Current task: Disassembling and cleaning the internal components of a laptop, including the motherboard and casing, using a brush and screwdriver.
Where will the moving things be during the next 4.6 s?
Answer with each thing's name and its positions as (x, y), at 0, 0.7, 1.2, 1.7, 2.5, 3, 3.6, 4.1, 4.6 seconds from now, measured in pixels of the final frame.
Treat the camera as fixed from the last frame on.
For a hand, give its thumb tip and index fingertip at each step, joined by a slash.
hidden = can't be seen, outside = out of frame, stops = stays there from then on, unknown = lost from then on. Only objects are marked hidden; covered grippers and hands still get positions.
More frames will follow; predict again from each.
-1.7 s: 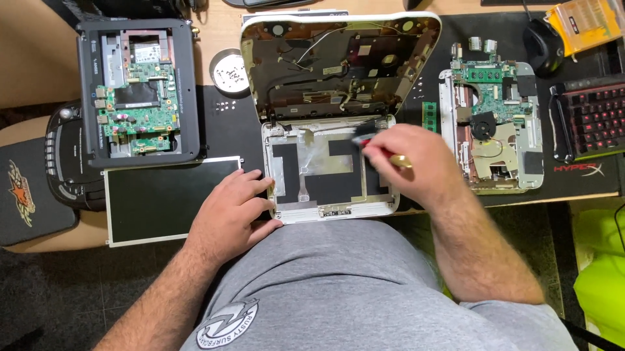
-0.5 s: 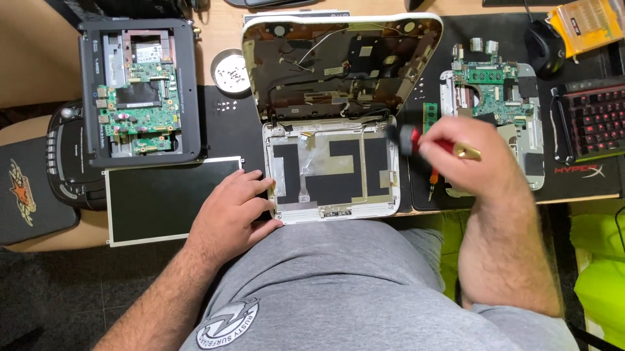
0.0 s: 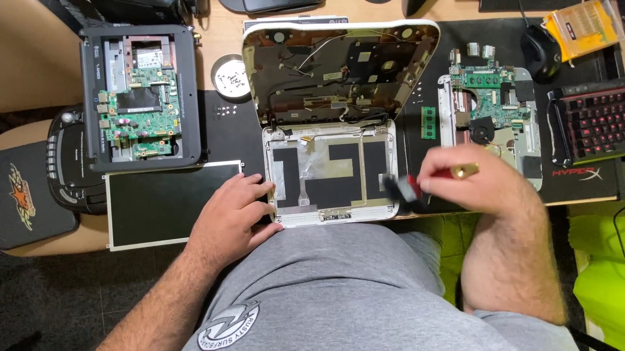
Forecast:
red-handled paintbrush: (428, 181) (484, 179) (432, 195) (306, 159) (300, 186) (300, 162) (352, 194) (495, 201) (403, 218)
left hand: (279, 229)/(270, 213) (278, 231)/(270, 214) (254, 213)/(246, 200) (281, 227)/(264, 207) (279, 223)/(264, 209) (278, 222)/(263, 208) (279, 224)/(269, 201) (279, 232)/(269, 201) (277, 231)/(270, 199)
right hand: (422, 184)/(424, 190) (481, 197)/(480, 192) (426, 205)/(430, 190) (300, 168)/(300, 162) (302, 198)/(309, 197) (299, 178)/(302, 172) (347, 205)/(346, 206) (499, 187)/(487, 206) (403, 224)/(393, 188)

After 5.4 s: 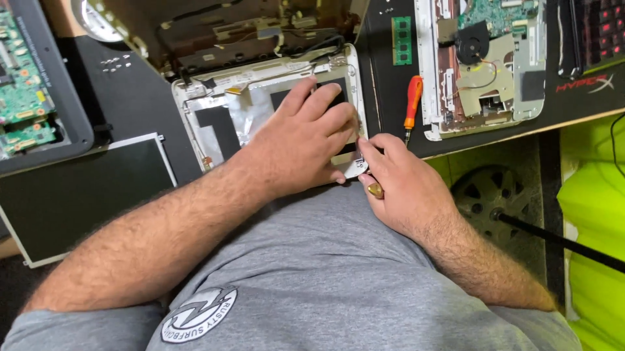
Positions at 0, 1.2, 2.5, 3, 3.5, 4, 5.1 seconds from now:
red-handled paintbrush: (377, 189) (381, 186) (381, 187) (383, 186) (370, 185) (381, 188) (396, 175)
left hand: (343, 185)/(353, 121) (347, 175)/(356, 123) (351, 156)/(352, 124) (345, 163)/(350, 125) (344, 146)/(351, 113) (342, 154)/(353, 123) (352, 149)/(355, 128)

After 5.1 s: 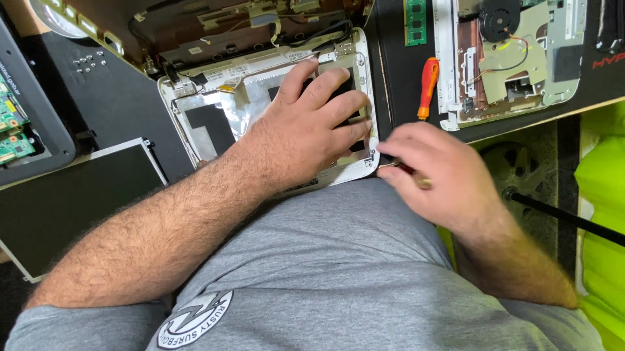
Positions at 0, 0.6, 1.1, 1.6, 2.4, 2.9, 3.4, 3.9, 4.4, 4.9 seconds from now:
red-handled paintbrush: (410, 174) (492, 154) (397, 79) (378, 86) stops
orange and red screwdriver: (427, 93) (427, 93) (427, 93) (426, 83) (442, 111) (418, 130) (411, 121) (411, 120) (413, 107) (408, 117)
left hand: (361, 147)/(364, 124) (345, 173)/(366, 127) (340, 181)/(368, 122) (340, 178)/(363, 133) (342, 190)/(369, 132) (343, 187)/(369, 129) stops
right hand: (380, 171)/(376, 146) (574, 168)/(531, 132) (390, 119)/(399, 81) (409, 103)/(434, 51) (432, 112)/(478, 93) (398, 123)/(404, 111) (389, 111)/(390, 114) (388, 110)/(389, 115) (390, 100)/(389, 105) (384, 108)/(387, 113)

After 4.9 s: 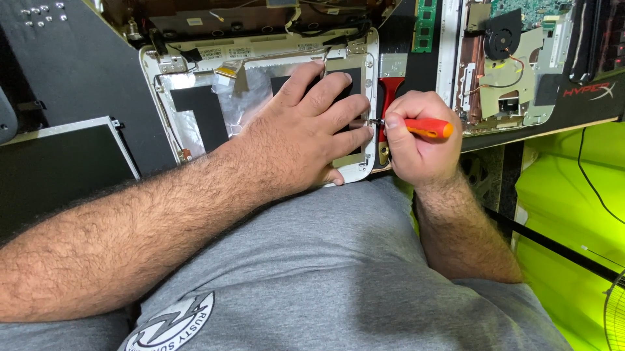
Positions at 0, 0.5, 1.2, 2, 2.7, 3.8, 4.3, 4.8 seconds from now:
orange and red screwdriver: (416, 126) (417, 129) (415, 128) (433, 125) (437, 124) (408, 139) stops
left hand: (339, 188)/(366, 128) (336, 187)/(367, 132) (336, 185)/(363, 136) (343, 182)/(371, 129) (342, 180)/(371, 127) (341, 181)/(372, 123) (344, 183)/(364, 130) (356, 159)/(366, 117)
right hand: (392, 114)/(392, 119) (393, 118)/(394, 125) (390, 117)/(392, 122) (409, 112)/(404, 116) (419, 117)/(411, 100) (377, 148)/(385, 116) (378, 142)/(391, 119) (375, 140)/(390, 117)

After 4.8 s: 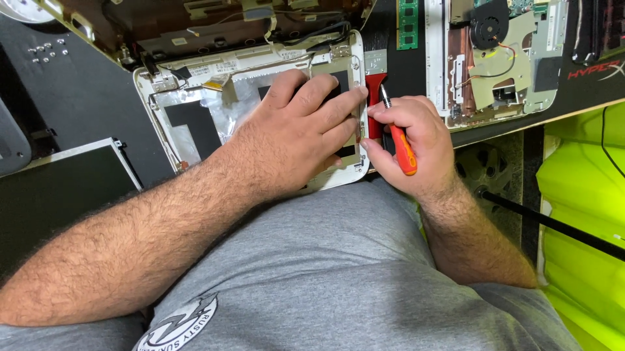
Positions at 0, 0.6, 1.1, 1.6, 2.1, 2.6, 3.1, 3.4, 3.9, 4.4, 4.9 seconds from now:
orange and red screwdriver: (398, 136) (404, 133) (411, 50) (411, 37) (375, 86) (371, 72) (395, 88) (408, 88) (412, 103) (406, 150) (404, 144)
left hand: (345, 159)/(350, 118) (338, 177)/(360, 112) (337, 181)/(359, 116) (338, 185)/(360, 119) (337, 181)/(358, 121) (336, 185)/(358, 120) (336, 189)/(359, 124) (338, 190)/(359, 119) (341, 184)/(358, 126) (337, 178)/(358, 130) (332, 184)/(362, 139)
right hand: (366, 140)/(376, 116) (368, 143)/(376, 111) (383, 41)/(394, 36) (380, 28)/(390, 34) (355, 83)/(355, 68) (352, 65)/(353, 54) (374, 83)/(385, 65) (384, 75)/(392, 75) (387, 93)/(393, 92) (385, 145)/(388, 138) (382, 135)/(385, 132)

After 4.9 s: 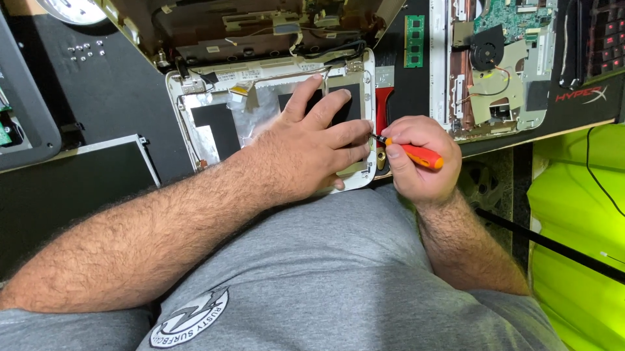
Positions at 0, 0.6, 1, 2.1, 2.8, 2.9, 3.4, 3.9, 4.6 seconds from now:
orange and red screwdriver: (410, 152) (410, 148) (412, 151) (408, 159) (437, 154) (427, 139) (408, 113) (404, 107) (395, 94)
right hand: (390, 143)/(392, 141) (388, 138)/(391, 139) (391, 144)/(391, 144) (372, 159)/(395, 151) (424, 154)/(414, 139) (412, 136)/(403, 128) (392, 110)/(387, 114) (386, 108)/(384, 113) (378, 98)/(380, 109)

